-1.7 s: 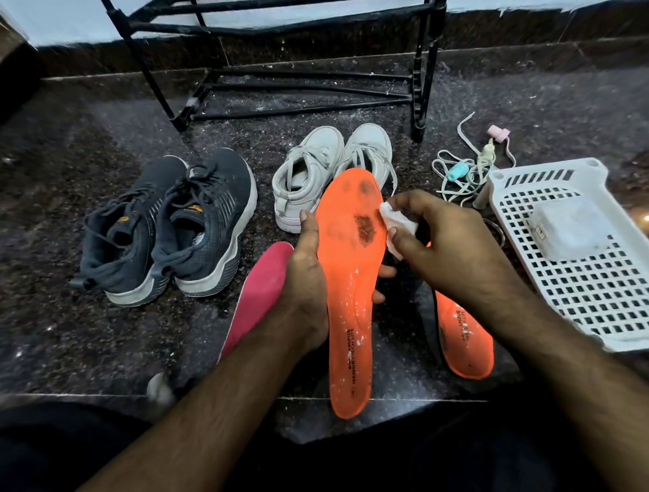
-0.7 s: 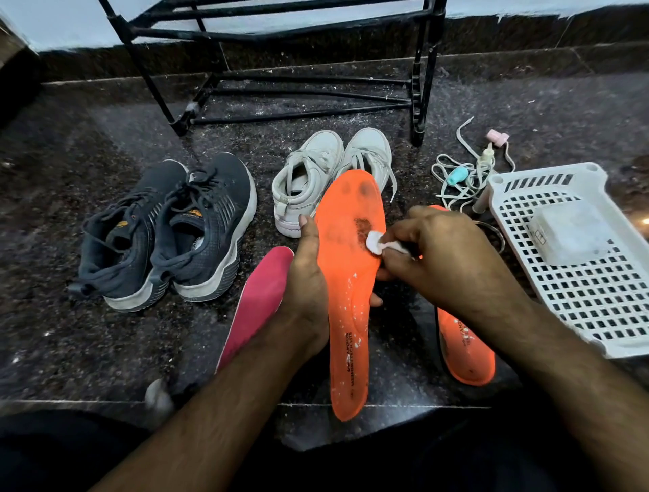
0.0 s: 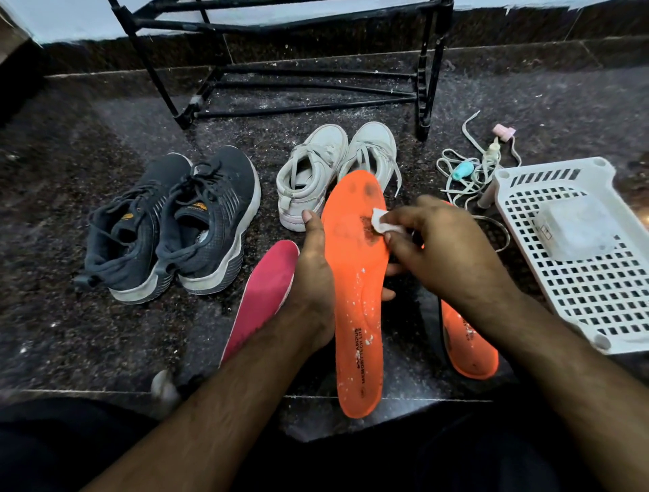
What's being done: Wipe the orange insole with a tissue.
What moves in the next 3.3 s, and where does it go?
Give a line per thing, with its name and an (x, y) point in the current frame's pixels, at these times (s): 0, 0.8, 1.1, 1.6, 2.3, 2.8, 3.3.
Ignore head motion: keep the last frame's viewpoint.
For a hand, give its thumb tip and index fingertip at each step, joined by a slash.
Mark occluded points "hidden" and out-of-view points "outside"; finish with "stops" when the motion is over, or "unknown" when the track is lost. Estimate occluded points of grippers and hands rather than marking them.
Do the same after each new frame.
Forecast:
orange insole: (358, 286) (374, 290) (367, 289) (365, 285) (366, 278) stops
white tissue: (384, 222) (383, 231) (379, 241) (372, 245) (380, 239) (357, 268) (380, 247)
left hand: (310, 215)/(381, 231) (376, 246)/(400, 251) (356, 221)/(395, 244) (343, 217)/(394, 242) (349, 216)/(407, 247) (341, 216)/(405, 249) (337, 216)/(398, 237)
right hand: (387, 232)/(381, 220) (381, 240)/(384, 232) (380, 249)/(375, 228) (376, 250)/(370, 242) (387, 253)/(380, 240) (357, 280)/(346, 266) (384, 257)/(368, 244)

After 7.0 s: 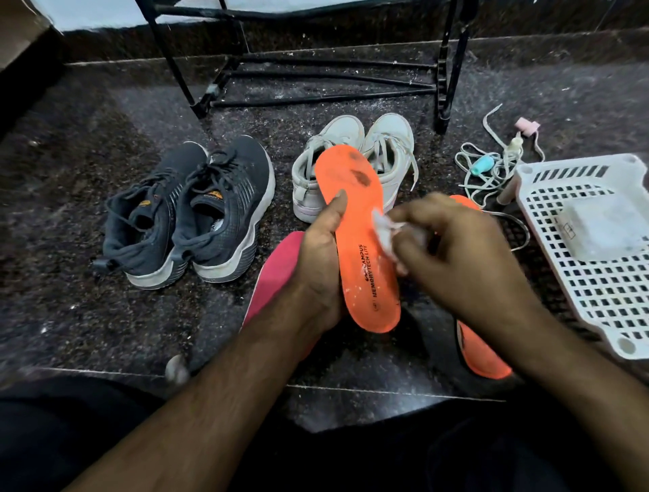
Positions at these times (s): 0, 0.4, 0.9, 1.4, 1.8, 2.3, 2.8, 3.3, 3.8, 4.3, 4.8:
orange insole: (358, 231) (364, 213) (355, 209) (358, 208) (355, 205) (351, 214) (353, 212) (355, 213) (351, 210) (343, 206) (346, 207)
white tissue: (388, 232) (390, 228) (360, 258) (369, 235) (377, 232) (352, 243) (353, 232) (344, 239) (341, 250) (340, 232) (352, 225)
left hand: (356, 194)/(384, 209) (345, 195)/(400, 214) (331, 187)/(403, 216) (330, 182)/(410, 208) (330, 182)/(408, 210) (324, 182)/(394, 208) (333, 182)/(389, 207) (333, 185)/(386, 211) (328, 185)/(393, 208) (337, 187)/(383, 210) (342, 194)/(387, 206)
right hand: (397, 233)/(379, 224) (388, 240)/(374, 216) (365, 272)/(349, 260) (378, 252)/(362, 237) (376, 242)/(362, 225) (368, 259)/(345, 240) (369, 253)/(346, 233) (357, 262)/(336, 243) (358, 269)/(338, 261) (370, 288)/(334, 248) (379, 272)/(343, 250)

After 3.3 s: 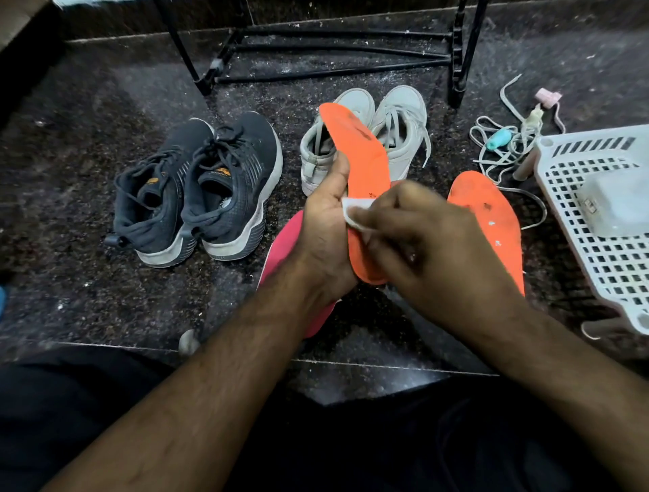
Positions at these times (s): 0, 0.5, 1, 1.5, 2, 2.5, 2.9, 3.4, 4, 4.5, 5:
orange insole: (367, 186) (363, 183) (355, 179) (357, 181) (366, 191) (383, 209) (379, 208) (378, 211) (374, 210) (373, 179) (361, 180)
white tissue: (356, 211) (354, 222) (352, 205) (365, 198) (372, 222) (417, 179) (401, 224) (390, 276) (388, 252) (384, 222) (374, 255)
left hand: (345, 157)/(400, 182) (338, 157)/(407, 180) (348, 159)/(396, 183) (354, 167)/(400, 180) (369, 175)/(401, 187) (387, 191)/(385, 173) (378, 192)/(376, 177) (376, 195)/(380, 183) (370, 190)/(373, 180) (363, 165)/(429, 182) (360, 163)/(419, 186)
right hand: (370, 234)/(348, 215) (371, 242)/(349, 234) (383, 263)/(345, 222) (392, 245)/(355, 224) (389, 235)/(366, 229) (428, 194)/(417, 171) (416, 227)/(397, 218) (394, 284)/(377, 279) (396, 259)/(379, 255) (391, 231)/(379, 219) (366, 266)/(358, 260)

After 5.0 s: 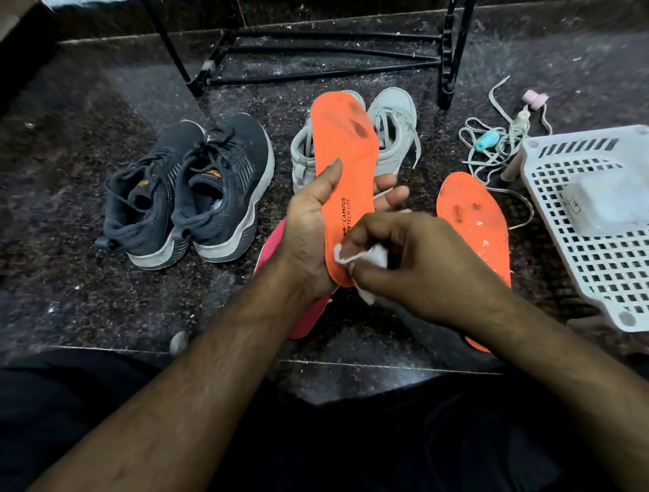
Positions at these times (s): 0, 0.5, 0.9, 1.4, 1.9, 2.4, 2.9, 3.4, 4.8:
orange insole: (348, 183) (360, 185) (366, 188) (368, 189) (363, 194) (352, 188) (370, 190) (404, 213) (401, 238)
white tissue: (361, 257) (388, 211) (390, 214) (390, 209) (368, 266) (369, 266) (391, 212) (426, 187) (415, 198)
left hand: (347, 165)/(405, 188) (359, 171)/(407, 184) (355, 170)/(407, 185) (350, 172)/(408, 183) (344, 171)/(417, 193) (324, 167)/(400, 181) (348, 172)/(405, 185) (382, 193)/(436, 200) (382, 197)/(442, 220)
right hand: (353, 268)/(345, 262) (389, 220)/(377, 211) (386, 221)/(379, 210) (385, 219)/(375, 208) (379, 259)/(369, 256) (376, 267)/(356, 265) (393, 220)/(379, 210) (420, 195)/(411, 182) (407, 203)/(399, 192)

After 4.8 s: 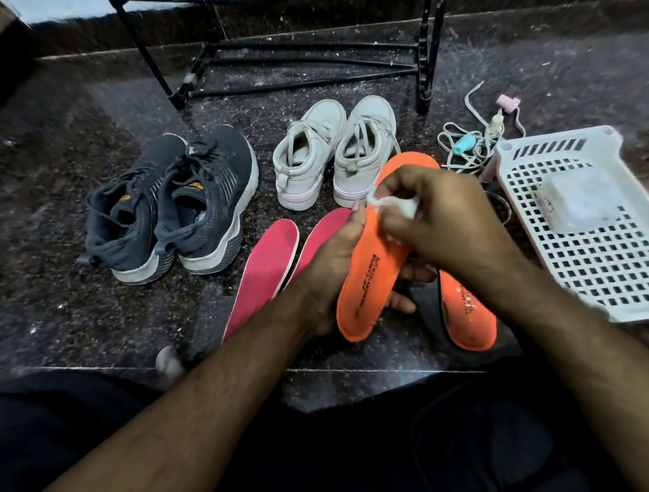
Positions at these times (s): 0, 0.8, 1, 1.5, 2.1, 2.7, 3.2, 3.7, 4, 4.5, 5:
orange insole: (381, 243) (368, 220) (361, 221) (348, 221) (352, 221) (327, 205) (329, 204) (367, 223) (356, 235) (355, 268) (371, 292)
white tissue: (392, 204) (397, 208) (376, 231) (351, 258) (358, 227) (329, 284) (353, 253) (403, 197) (359, 255) (367, 248) (384, 223)
left hand: (361, 204)/(419, 224) (354, 193)/(403, 204) (344, 196)/(399, 209) (328, 192)/(391, 207) (332, 192)/(393, 213) (304, 176)/(364, 181) (303, 177)/(376, 186) (349, 199)/(398, 204) (355, 207)/(385, 221) (360, 233)/(381, 239) (363, 212)/(406, 217)
right hand: (385, 209)/(377, 198) (395, 213)/(385, 204) (373, 239)/(362, 228) (344, 265)/(334, 256) (356, 232)/(346, 225) (327, 293)/(315, 286) (349, 261)/(339, 255) (398, 203)/(387, 194) (354, 262)/(343, 256) (361, 257)/(351, 240) (373, 225)/(365, 217)

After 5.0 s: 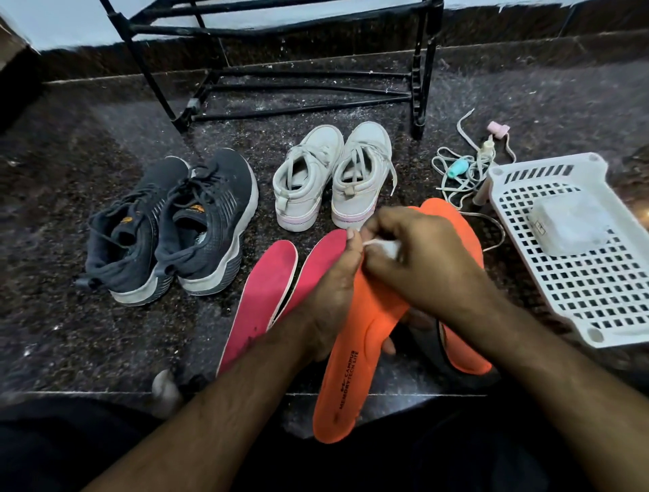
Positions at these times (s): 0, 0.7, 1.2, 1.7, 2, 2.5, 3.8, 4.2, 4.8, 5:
orange insole: (369, 314) (370, 304) (367, 302) (365, 300) (353, 302) (348, 296) (388, 321) (376, 309) stops
white tissue: (381, 246) (414, 214) (401, 231) (413, 214) (359, 267) (354, 277) (413, 266) (392, 265) (470, 267) (462, 283)
left hand: (361, 235)/(403, 240) (360, 221)/(415, 256) unknown
right hand: (371, 248)/(363, 241) (411, 222)/(402, 212) (397, 239)/(387, 229) (421, 218)/(410, 210) (351, 276)/(342, 262) (348, 283)/(337, 272) (408, 264)/(404, 261) (388, 261)/(386, 261) (480, 251)/(477, 245) (463, 271)/(467, 261)

